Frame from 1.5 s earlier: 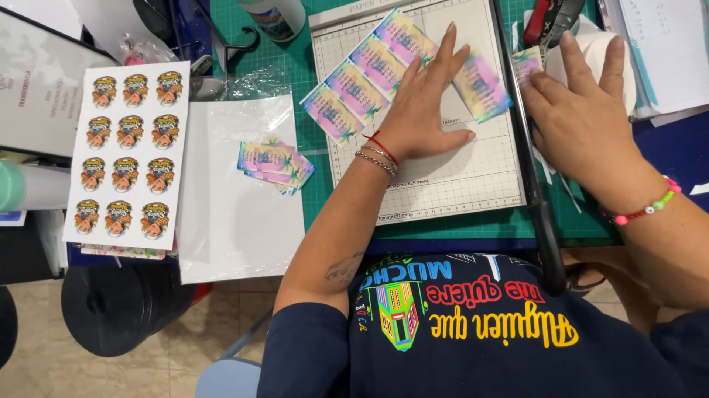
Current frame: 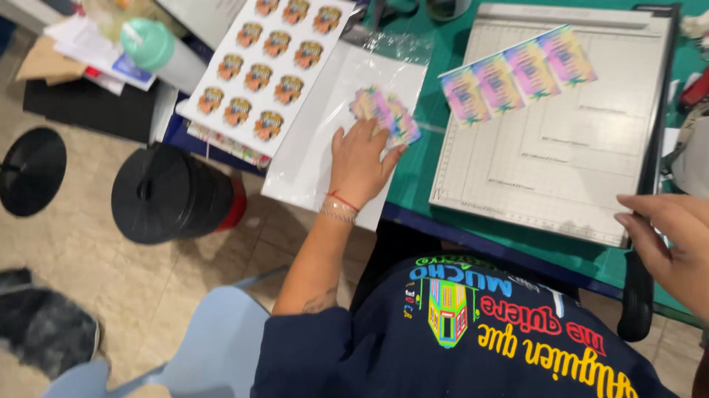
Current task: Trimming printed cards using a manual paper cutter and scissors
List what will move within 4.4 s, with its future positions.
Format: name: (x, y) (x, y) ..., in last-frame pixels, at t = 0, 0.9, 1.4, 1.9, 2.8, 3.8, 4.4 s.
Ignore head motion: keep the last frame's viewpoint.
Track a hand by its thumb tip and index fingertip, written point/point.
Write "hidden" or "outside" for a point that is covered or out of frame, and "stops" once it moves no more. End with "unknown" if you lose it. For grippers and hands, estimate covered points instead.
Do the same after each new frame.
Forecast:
black paper cutter blade arm: (649, 177) outside outside outside outside (706, 177) (703, 178)
strip of pastel printed cards: (517, 75) (510, 141) (512, 138) (556, 152) (613, 138) stops
left hand: (403, 147)/(391, 132) (589, 166)/(604, 132) outside (563, 176)/(554, 124) (643, 180)/(657, 96) (645, 174)/(657, 94) (646, 173)/(656, 94)
right hand: (622, 218)/(625, 198) outside outside unknown

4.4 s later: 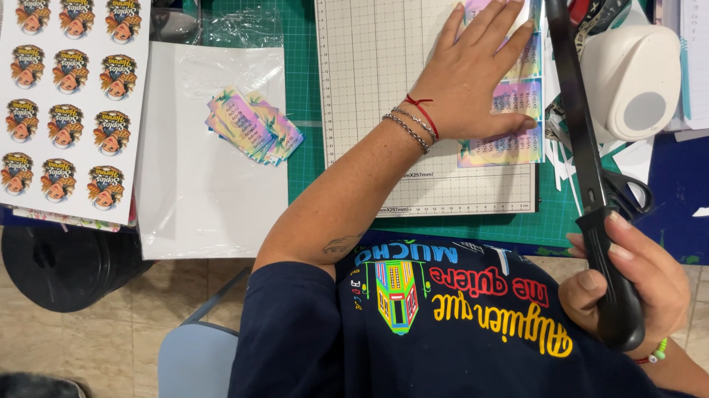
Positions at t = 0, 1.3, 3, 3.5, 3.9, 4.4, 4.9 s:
black paper cutter blade arm: (582, 149) (580, 147) (573, 154) (560, 162) (545, 161) (588, 152) (624, 122)
strip of pastel printed cards: (502, 82) (501, 82) (501, 85) (502, 84) (483, 91) (458, 100) (449, 90)
right hand: (593, 269)/(624, 251) (594, 266)/(622, 250) (571, 263)/(594, 249) (547, 258)/(566, 248) (518, 245)/(540, 244) (587, 251)/(611, 240) (663, 236)/(703, 200)

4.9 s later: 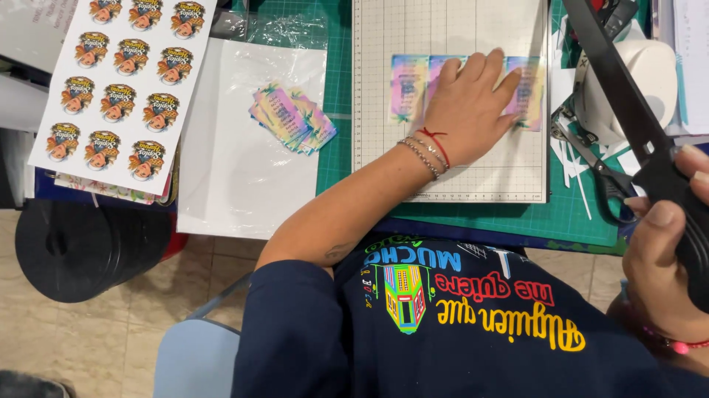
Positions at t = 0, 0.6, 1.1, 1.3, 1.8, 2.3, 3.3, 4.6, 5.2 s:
black paper cutter blade arm: (628, 105) (599, 126) (588, 137) (586, 137) (583, 137) (581, 139) (581, 139) (557, 151) (581, 145)
strip of pastel printed cards: (468, 93) (511, 64) (515, 61) (516, 60) (515, 59) (516, 59) (516, 59) (494, 63) (495, 65)
left hand: (516, 115)/(513, 72) (543, 84)/(546, 35) (544, 80)/(551, 33) (544, 80)/(550, 32) (546, 79)/(550, 32) (545, 78)/(550, 34) (545, 77)/(550, 35) (547, 82)/(552, 34) (548, 87)/(553, 32)
right hand: (665, 207)/(698, 174) (617, 221)/(632, 216) (596, 226)/(607, 220) (594, 227)/(601, 221) (590, 226)/(596, 223) (585, 226)/(592, 224) (585, 226)/(592, 222) (544, 232)/(558, 230) (581, 223)/(589, 224)

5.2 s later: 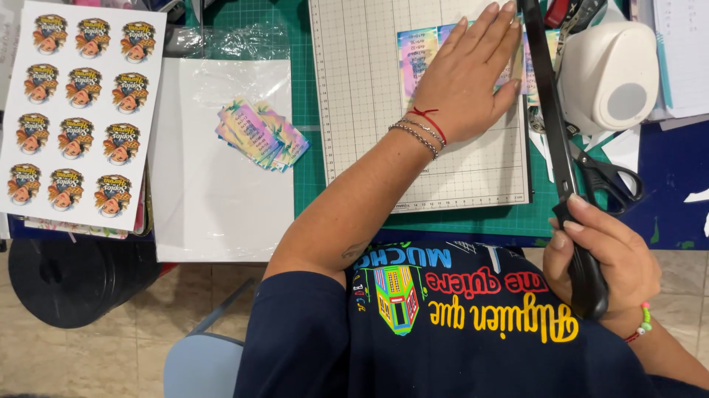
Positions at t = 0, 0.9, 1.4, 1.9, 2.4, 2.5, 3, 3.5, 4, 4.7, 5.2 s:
black paper cutter blade arm: (556, 144) (555, 144) (555, 139) (554, 143) (545, 150) (535, 151) (559, 140) (592, 111) (588, 109) (574, 124) (560, 137)
strip of pastel printed cards: (461, 64) (461, 61) (461, 61) (461, 61) (461, 60) (462, 60) (462, 62) (460, 66) (464, 69) (488, 61) (504, 56)
pastel printed card: (543, 66) (543, 66) (543, 66) (543, 66) (543, 66) (543, 66) (543, 66) (543, 66) (538, 51) hidden hidden
left hand: (520, 81)/(520, 23) (520, 81)/(518, 24) (521, 80)/(520, 24) (519, 81)/(518, 24) (521, 81)/(520, 24) (521, 81)/(521, 26) (519, 80)/(517, 25) (505, 77)/(513, 38) (549, 133)/(556, 96) (495, 85)/(497, 39) (508, 80)/(511, 35)
right hand: (561, 226)/(570, 227) (560, 229)/(566, 228) (560, 228)/(566, 227) (557, 229)/(564, 229) (544, 230)/(551, 232) (525, 228)/(542, 231) (563, 223)/(576, 228) (630, 206)/(650, 200) (631, 204)/(646, 196) (606, 211)/(621, 214) (574, 219)/(583, 224)

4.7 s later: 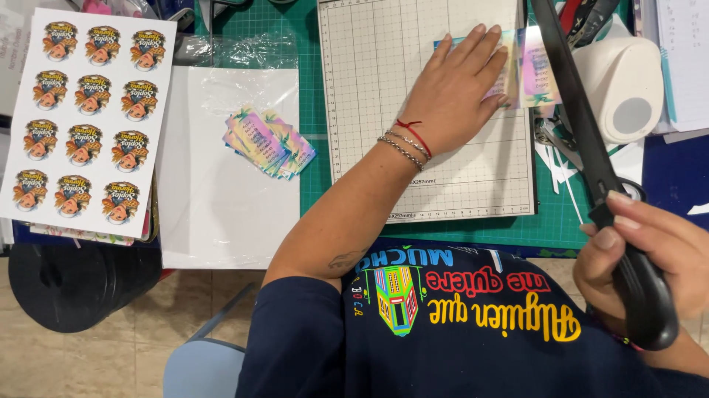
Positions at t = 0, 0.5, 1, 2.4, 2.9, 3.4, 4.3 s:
black paper cutter blade arm: (584, 138) (569, 151) (564, 147) (563, 150) (542, 160) (567, 155) (564, 152)
strip of pastel printed cards: (496, 73) (512, 69) (512, 67) (512, 66) (491, 68) stops
left hand: (502, 96)/(505, 52) (516, 92)/(519, 48) (517, 92)/(519, 47) (520, 96)/(525, 50) stops
right hand: (616, 225)/(631, 228) (583, 232)/(592, 237) (578, 230)/(587, 237) (571, 230)/(584, 238) (529, 233)/(552, 242) (561, 230)/(585, 240) (559, 227)/(584, 241)

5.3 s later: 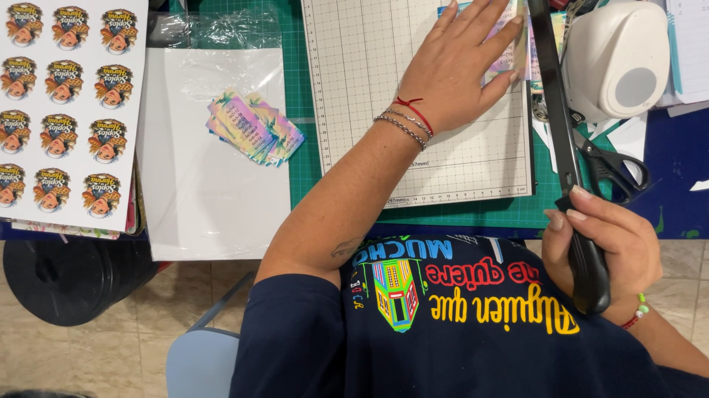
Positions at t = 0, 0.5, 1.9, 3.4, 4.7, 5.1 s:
black paper cutter blade arm: (559, 130) (543, 139) (554, 130) (564, 129) (587, 114) (565, 125)
strip of pastel printed cards: (483, 42) (485, 41) (482, 41) (480, 37) (507, 47) (525, 33)
left hand: (515, 71)/(521, 21) (516, 73)/(520, 21) (514, 70)/(520, 18) (515, 61)/(510, 20) (506, 68)/(503, 15) (515, 62)/(515, 12)
right hand: (555, 206)/(579, 223) (530, 213)/(549, 225) (552, 206)/(572, 224) (555, 206)/(575, 223) (595, 192)/(612, 209) (568, 202)/(589, 219)

